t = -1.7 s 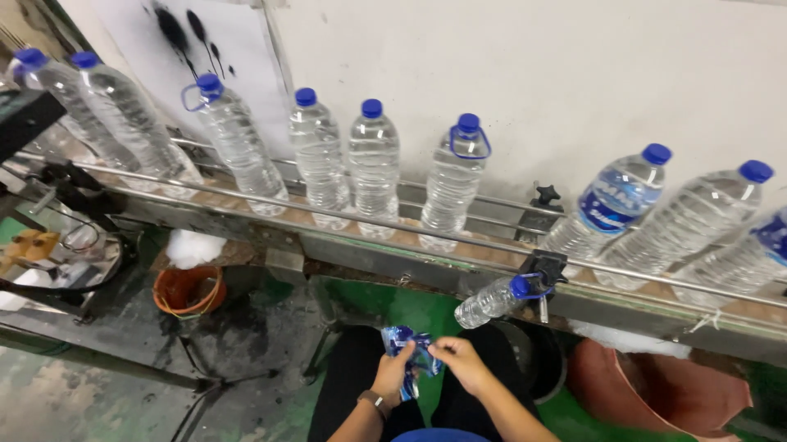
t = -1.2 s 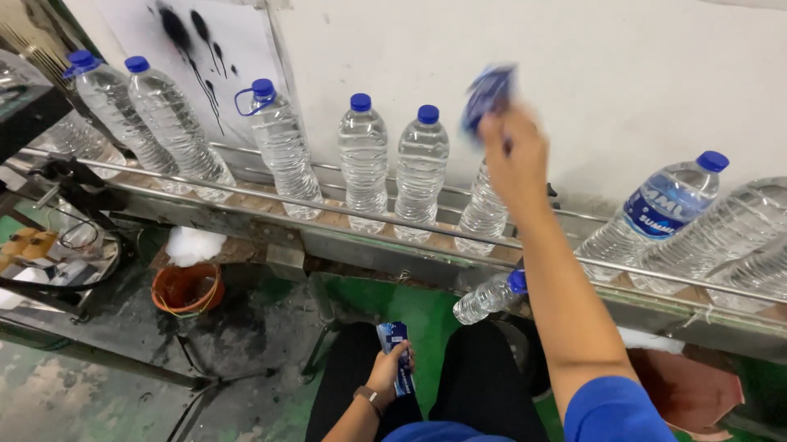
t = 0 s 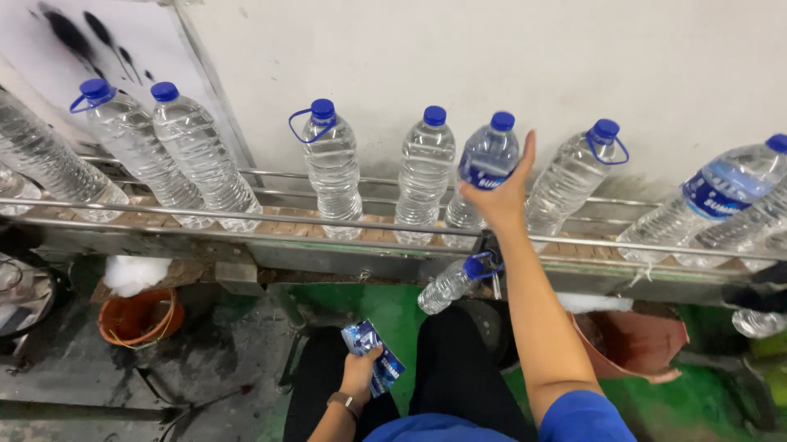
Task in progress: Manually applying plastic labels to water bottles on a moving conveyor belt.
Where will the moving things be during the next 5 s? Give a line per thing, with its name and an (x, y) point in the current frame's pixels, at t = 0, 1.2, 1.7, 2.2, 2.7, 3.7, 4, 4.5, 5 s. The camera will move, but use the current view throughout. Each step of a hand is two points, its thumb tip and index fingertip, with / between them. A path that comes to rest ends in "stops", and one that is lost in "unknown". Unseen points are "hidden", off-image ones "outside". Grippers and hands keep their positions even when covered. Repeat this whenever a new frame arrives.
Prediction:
stack of blue plastic labels: (373, 355) (387, 331) (393, 336) (368, 330) (383, 342) (360, 336) (369, 349) (376, 366) (370, 365)
blue plastic sleeve label: (487, 166) (646, 176) (646, 176) (646, 176) (646, 176) hidden hidden hidden hidden
blue plastic sleeve label: hidden (461, 128) (514, 175) (593, 178) (593, 178) (593, 178) (593, 178) hidden hidden
blue plastic sleeve label: hidden hidden hidden (400, 288) (420, 127) (530, 176) stops
blue plastic sleeve label: hidden hidden hidden hidden hidden (378, 318) (354, 146) (359, 106) (408, 121)
left hand: (380, 345)/(379, 343) (400, 317)/(397, 315) (404, 319)/(400, 314) (381, 309)/(381, 316) (395, 331)/(392, 325) (368, 320)/(369, 314) (378, 331)/(381, 327) (383, 355)/(384, 355) (375, 355)/(376, 354)
right hand: (459, 178)/(534, 130) (438, 165)/(466, 85) (479, 197)/(559, 144) (409, 284)/(404, 278) (401, 151)/(428, 92) (376, 333)/(373, 322) (362, 183)/(361, 163) (359, 134)/(388, 125) (403, 147)/(413, 119)

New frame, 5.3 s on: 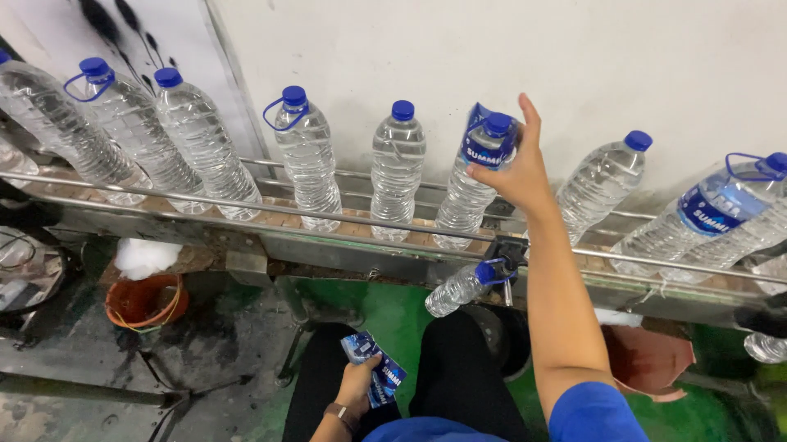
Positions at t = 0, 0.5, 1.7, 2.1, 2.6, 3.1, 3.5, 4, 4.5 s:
stack of blue plastic labels: (373, 366) (375, 369) (415, 350) (416, 352) (413, 348) (401, 345) (413, 357) stops
blue plastic sleeve label: (488, 139) (549, 170) outside outside outside outside outside hidden hidden
blue plastic sleeve label: hidden hidden (493, 134) (541, 153) (587, 186) (672, 189) stops
blue plastic sleeve label: hidden hidden hidden hidden hidden (440, 284) (524, 126) (608, 102) (532, 146)
left hand: (379, 355)/(379, 354) (381, 358)/(379, 358) (432, 338)/(429, 334) (427, 340)/(425, 338) (424, 335)/(421, 332) (415, 331)/(415, 346) (426, 346)/(424, 341) (421, 346)/(419, 342) (418, 348)/(416, 347)
right hand: (466, 169)/(523, 95) (515, 184)/(584, 149) (471, 166)/(483, 123) (510, 176)/(583, 118) (546, 205)/(630, 177) (452, 305)/(444, 298) (490, 167)/(513, 119) (583, 114)/(584, 106) (509, 165)/(559, 112)

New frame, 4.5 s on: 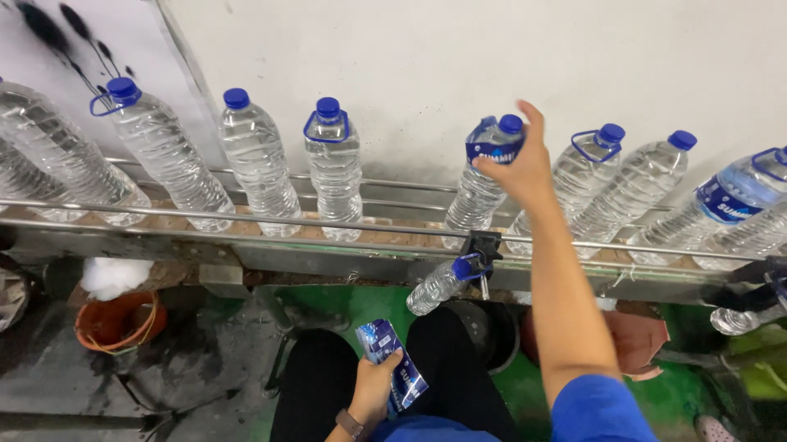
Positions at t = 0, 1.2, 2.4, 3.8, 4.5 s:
stack of blue plastic labels: (391, 362) (385, 365) (370, 355) (384, 360) (376, 350)
blue plastic sleeve label: (494, 144) (610, 187) hidden hidden hidden
blue plastic sleeve label: hidden (363, 118) (632, 195) stops
blue plastic sleeve label: hidden hidden (388, 354) (480, 133) (543, 180)
left hand: (400, 351)/(398, 349) (400, 356)/(398, 349) (380, 337)/(383, 346) (386, 351)/(385, 353) (388, 338)/(385, 341)
right hand: (477, 163)/(521, 109) (376, 131)/(384, 108) (384, 353)/(380, 352) (455, 146)/(510, 97) (388, 344)/(391, 337)

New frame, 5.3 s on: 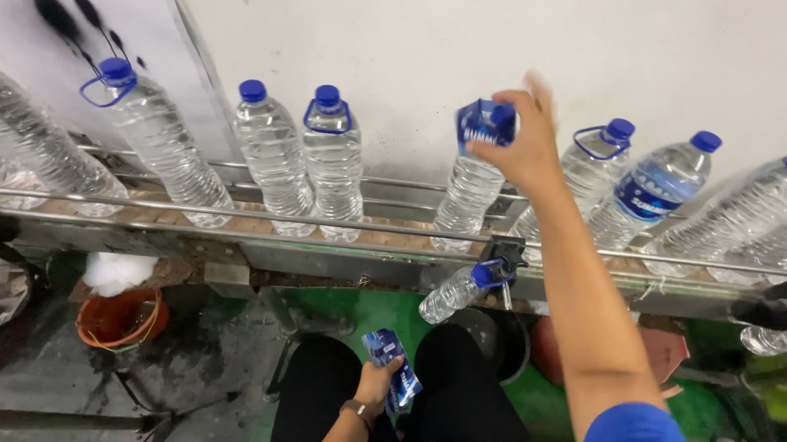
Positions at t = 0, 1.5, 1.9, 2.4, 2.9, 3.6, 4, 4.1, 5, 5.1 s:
stack of blue plastic labels: (392, 367) (396, 370) (394, 371) (383, 367) (376, 361) (437, 424) (433, 410) (440, 404) (386, 360) (390, 367)
blue plastic sleeve label: (484, 128) (660, 198) (660, 198) (660, 198) hidden hidden hidden hidden hidden hidden
blue plastic sleeve label: hidden (445, 114) (480, 176) (720, 222) stops
blue plastic sleeve label: hidden hidden hidden hidden (397, 368) (428, 100) (466, 167) (483, 177) (586, 180) (586, 180)
blue plastic sleeve label: hidden hidden hidden hidden hidden hidden hidden hidden (408, 354) (400, 338)
left hand: (402, 360)/(401, 357) (403, 364)/(406, 359) (400, 364)/(399, 364) (392, 362)/(390, 360) (391, 350)/(388, 351) outside/(452, 436) (432, 426)/(441, 412) (444, 420)/(450, 405) (395, 345)/(400, 354) (396, 343)/(403, 354)
right hand: (471, 146)/(497, 103) (432, 129)/(445, 109) (449, 188)/(524, 142) (395, 354)/(403, 328) (391, 363)/(388, 361) (420, 125)/(430, 103) (442, 183)/(504, 142) (461, 190)/(521, 150) (406, 348)/(409, 355) (408, 338)/(405, 336)

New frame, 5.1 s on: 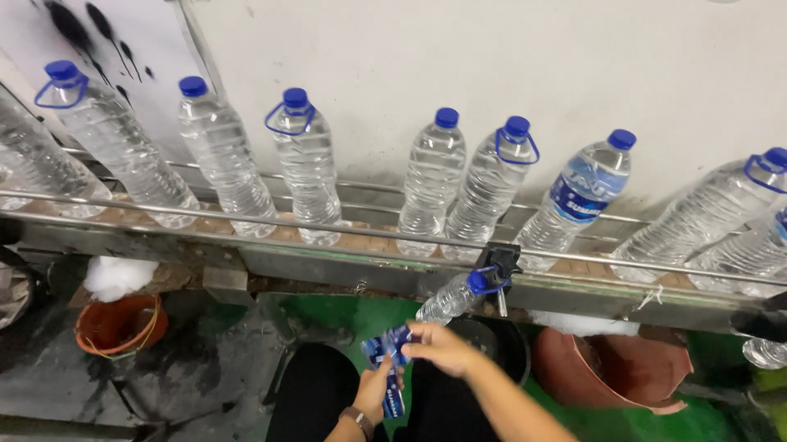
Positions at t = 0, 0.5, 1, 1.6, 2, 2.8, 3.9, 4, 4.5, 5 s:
stack of blue plastic labels: (386, 374) (390, 376) (391, 367) (383, 369) (387, 370) (384, 367) (381, 375) (384, 374) (369, 368) (385, 365)
blue plastic sleeve label: (396, 344) (492, 134) (530, 179) (530, 179) (530, 179) (530, 179) hidden hidden hidden hidden
blue plastic sleeve label: hidden hidden hidden (415, 165) (421, 142) (529, 186) (645, 223) (645, 223) (645, 223) hidden
blue plastic sleeve label: hidden hidden hidden hidden hidden hidden (390, 166) (409, 184) (465, 205) (465, 205)
blue plastic sleeve label: hidden hidden hidden hidden hidden hidden hidden hidden (379, 362) (351, 112)
left hand: (392, 351)/(400, 362) (402, 366)/(399, 365) (401, 362)/(397, 358) (392, 353)/(394, 354) (398, 359)/(395, 360) (398, 359)/(395, 359) (395, 363)/(394, 363) (395, 362)/(394, 362) (379, 347)/(384, 348) (395, 358)/(398, 352)
right hand: (404, 344)/(401, 342) (473, 154)/(502, 111) (482, 231)/(551, 201) (428, 200)/(429, 194) (421, 162)/(467, 110) (505, 199)/(583, 157) (409, 173)/(449, 110) (411, 190)/(475, 133) (382, 356)/(390, 344) (382, 119)/(390, 107)

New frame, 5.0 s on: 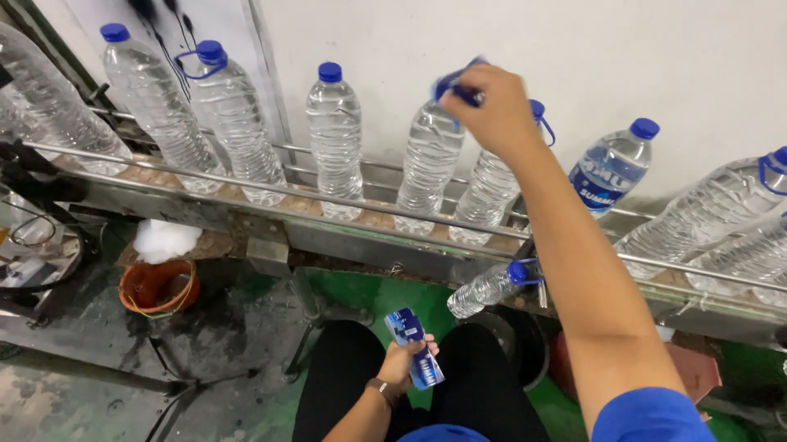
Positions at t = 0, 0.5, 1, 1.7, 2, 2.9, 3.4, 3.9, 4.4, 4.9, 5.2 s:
stack of blue plastic labels: (414, 347) (408, 346) (396, 342) (408, 345) (408, 345) (405, 349) (405, 344) (418, 348) (415, 350) (414, 354) (405, 346)
blue plastic sleeve label: (460, 85) (492, 156) (639, 189) (639, 189) (639, 189) (639, 189) hidden hidden hidden hidden hidden
blue plastic sleeve label: hidden hidden (411, 327) (397, 98) (455, 138) (674, 182) stops
blue plastic sleeve label: hidden hidden hidden hidden hidden hidden (423, 343) (468, 228) (498, 129) (590, 171) (590, 171)
left hand: (425, 341)/(427, 336) (425, 339)/(424, 340) (402, 323)/(409, 329) (418, 336)/(417, 336) (417, 337)/(415, 337) (418, 343)/(417, 345) (424, 337)/(420, 341) (431, 333)/(433, 343) (426, 341)/(423, 341) (424, 345)/(423, 346) (420, 346)/(418, 344)
right hand: (444, 101)/(453, 90) (466, 168)/(530, 136) (405, 326)/(420, 329) (388, 135)/(414, 50) (429, 153)/(488, 97) (437, 322)/(455, 294) (421, 341)/(418, 334) (452, 249)/(456, 239) (474, 151)/(523, 95) (498, 235)/(543, 210) (420, 342)/(431, 319)

